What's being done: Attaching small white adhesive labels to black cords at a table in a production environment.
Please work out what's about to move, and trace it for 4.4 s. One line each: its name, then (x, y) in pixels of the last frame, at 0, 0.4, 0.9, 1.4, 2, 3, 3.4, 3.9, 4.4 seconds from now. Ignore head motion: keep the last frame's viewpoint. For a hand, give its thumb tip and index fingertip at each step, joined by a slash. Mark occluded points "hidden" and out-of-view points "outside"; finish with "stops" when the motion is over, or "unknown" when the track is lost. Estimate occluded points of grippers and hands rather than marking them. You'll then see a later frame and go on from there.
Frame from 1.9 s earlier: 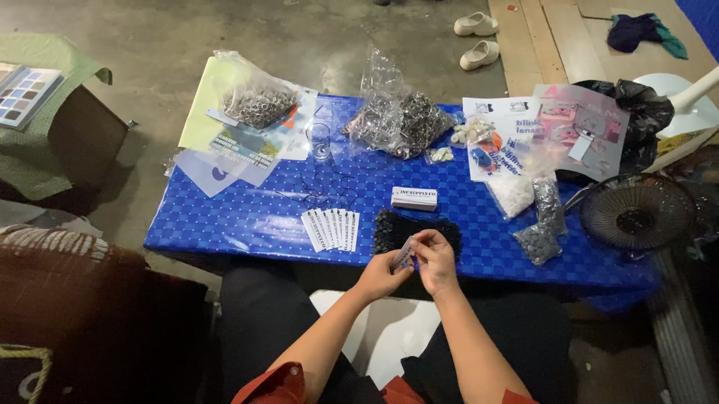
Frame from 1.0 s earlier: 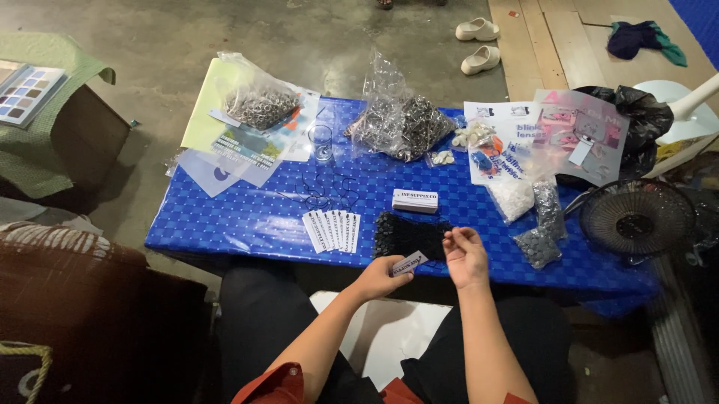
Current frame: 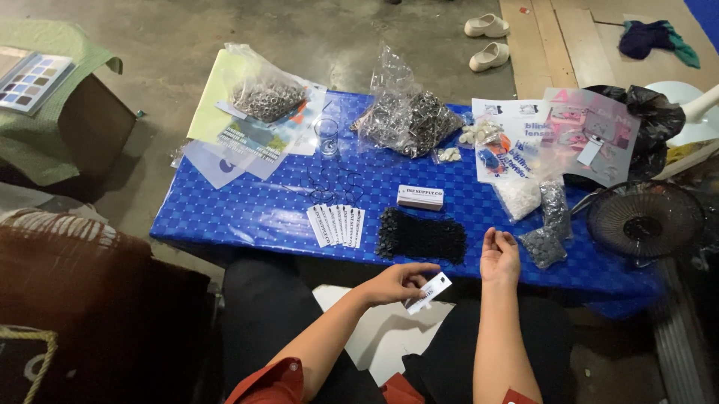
white printed tag: (428, 293) (426, 308) (382, 238) (331, 211) (330, 226) (331, 226) (331, 227) (334, 228) hidden
thin black cord: (466, 258) (463, 266) (423, 223) (328, 181) (324, 191) (324, 191) (324, 191) hidden hidden
left hand: (421, 295)/(437, 268) (423, 313)/(447, 286) (378, 227)/(385, 208) (325, 203)/(330, 180) (317, 212)/(325, 201) (321, 217)/(324, 203) (322, 215)/(326, 202) (323, 210)/(324, 198) (390, 197)/(393, 185)
right hand: (500, 232)/(504, 234) (486, 231)/(492, 232) (473, 230)/(476, 229) (473, 231)/(476, 230) (471, 233)/(474, 231) (470, 233)/(472, 232) (469, 234)/(471, 232) (469, 235)/(471, 232) (462, 238)/(464, 234)

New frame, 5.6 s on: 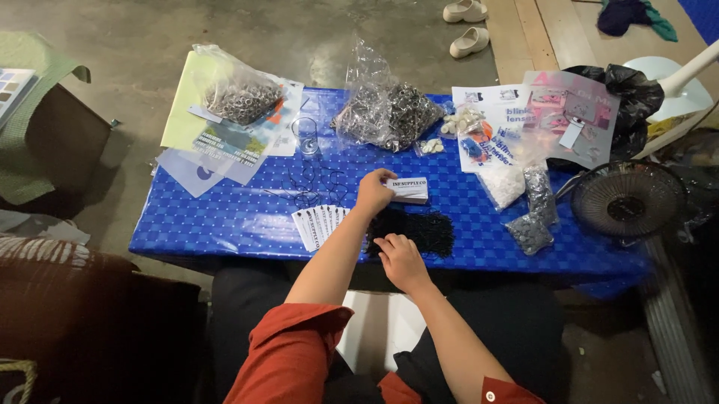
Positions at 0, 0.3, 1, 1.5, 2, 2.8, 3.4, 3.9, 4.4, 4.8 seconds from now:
white printed tag: (406, 185) (399, 181) (396, 175) (337, 216) (373, 244) (350, 240) (362, 244) (372, 248) (381, 258) (379, 258)
thin black cord: hidden hidden hidden (392, 234) (387, 240) (397, 225) (409, 220) (394, 225) (387, 239) (386, 239)
left hand: (392, 193)/(395, 179) (384, 191)/(386, 175) (384, 184)/(384, 167) (335, 191)/(345, 187) (388, 247)/(385, 244) (361, 234)/(362, 234) (367, 241)/(375, 221) (375, 245)/(372, 220) (389, 249)/(388, 233) (386, 250)/(385, 233)
right hand: (379, 253)/(376, 242) (380, 253)/(376, 242) (382, 248)/(381, 242) (387, 239)/(386, 237) (391, 241)/(390, 241) (436, 224)/(436, 226) (450, 217)/(445, 213) (409, 226)/(408, 228) (387, 237)/(388, 240) (386, 238)/(384, 239)

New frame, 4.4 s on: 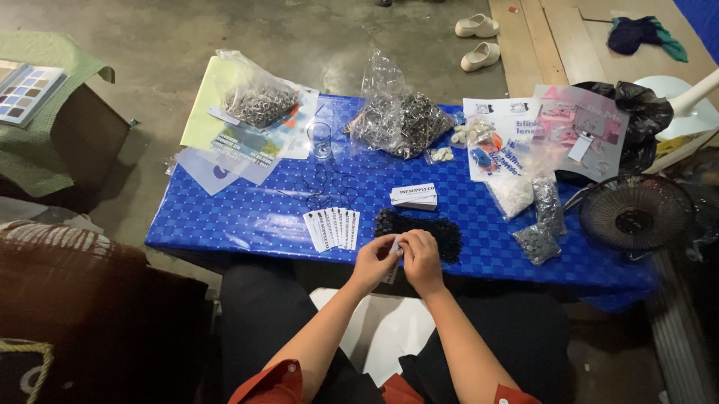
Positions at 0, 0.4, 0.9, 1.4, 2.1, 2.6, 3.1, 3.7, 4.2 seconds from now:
white printed tag: (393, 260) (392, 260) (390, 253) (391, 252) (386, 253) (390, 270) (401, 288) (392, 264) (335, 208)
thin black cord: (400, 242) (399, 242) (401, 241) (401, 244) (395, 248) (425, 241) (437, 249) (425, 233) (331, 178)
left hand: (402, 252)/(401, 236) (398, 253)/(398, 237) (397, 254)/(398, 238) (394, 255)/(400, 238) (391, 254)/(397, 243) (394, 269)/(408, 246) (405, 286)/(422, 266) (389, 256)/(401, 233) (326, 200)/(331, 177)
right hand: (400, 240)/(400, 243) (399, 241)/(397, 242) (401, 242)/(402, 236) (400, 247)/(400, 246) (396, 252)/(400, 248) (455, 227)/(459, 227) (470, 226)/(473, 228) (465, 225)/(468, 227) (457, 229)/(460, 228)

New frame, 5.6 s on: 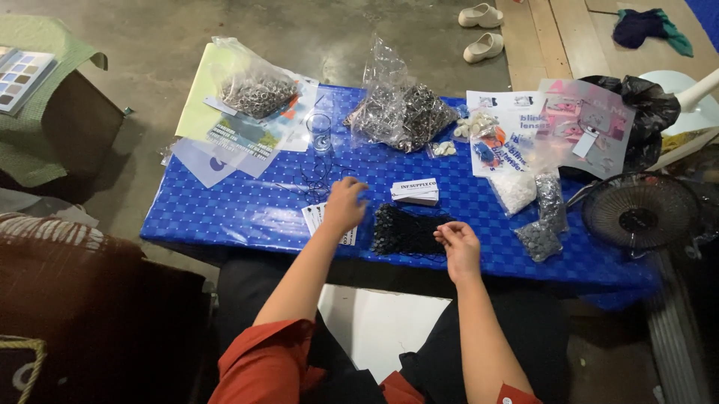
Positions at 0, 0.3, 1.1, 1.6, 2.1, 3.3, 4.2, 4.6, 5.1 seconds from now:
white printed tag: (415, 186) (416, 186) (423, 188) (400, 213) (361, 248) (382, 251) (368, 246) (368, 246) (378, 256)
left hand: (365, 202)/(367, 188) (397, 203)/(396, 179) (404, 194)/(408, 179) (390, 199)/(404, 184) (355, 234)/(364, 230) (395, 247)/(395, 242) (380, 237)/(384, 236) (380, 238)/(385, 237) (381, 244)/(388, 237)
right hand: (444, 227)/(447, 225) (436, 230)/(439, 228) (432, 231)/(434, 229) (427, 228)/(424, 229) (409, 237)/(408, 237) (399, 242)/(396, 239) (449, 229)/(444, 227) (455, 228)/(451, 227) (436, 224)/(430, 225)

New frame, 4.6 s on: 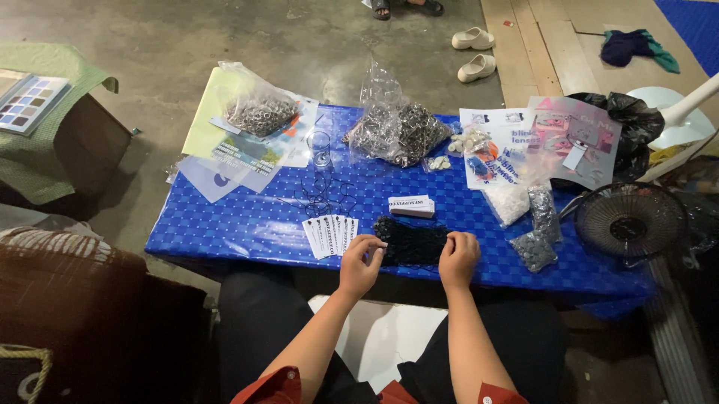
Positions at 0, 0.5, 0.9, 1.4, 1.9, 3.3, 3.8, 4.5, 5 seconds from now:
white printed tag: (368, 256) (378, 266) (378, 251) (391, 260) (390, 265) (384, 274) (384, 274) (408, 278) (417, 278)
thin black cord: (417, 240) (407, 241) (394, 249) (399, 249) (397, 248) (397, 252) (393, 256) (379, 241) (377, 242)
left hand: (381, 249)/(385, 248) (381, 255)/(388, 249) (381, 254)/(373, 222) (396, 256)/(400, 243) (394, 256)/(397, 242) (395, 255)/(399, 248) (392, 258)/(395, 246) (352, 230)/(351, 226) (340, 227)/(339, 224)
right hand: (453, 239)/(449, 238) (434, 235)/(428, 236) (400, 249)/(393, 249) (402, 248)/(397, 245) (402, 248)/(396, 246) (397, 256)/(395, 247) (391, 257)/(393, 255) (406, 256)/(406, 254) (413, 257)/(412, 253)

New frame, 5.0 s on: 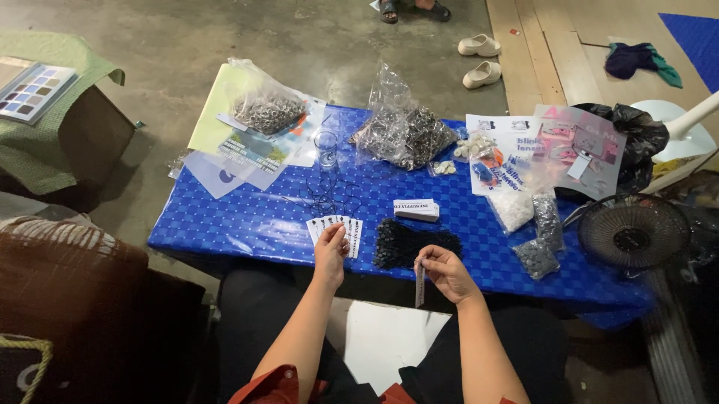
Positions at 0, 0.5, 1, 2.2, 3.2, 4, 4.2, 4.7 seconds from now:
white printed tag: (420, 283) (423, 274) (403, 279) (340, 236) hidden hidden hidden hidden
white printed tag: (415, 205) (415, 205) (415, 205) (415, 205) (415, 205) (420, 208) (422, 199) (413, 254)
thin black cord: (381, 245) (382, 239) (401, 254) (333, 202) hidden hidden hidden hidden
left hand: (344, 228)/(343, 226) (353, 235)/(340, 224) (403, 261)/(404, 247) (339, 226)/(345, 214) (363, 220)/(366, 210) (397, 215)/(399, 203) (398, 214)/(398, 200) (396, 269)/(397, 249)
right hand: (417, 261)/(416, 257) (423, 256)/(424, 248) (399, 260)/(401, 253) (411, 258)/(408, 253) (417, 258)/(414, 254) (426, 255)/(420, 254) (434, 250)/(430, 246) (408, 254)/(408, 260)

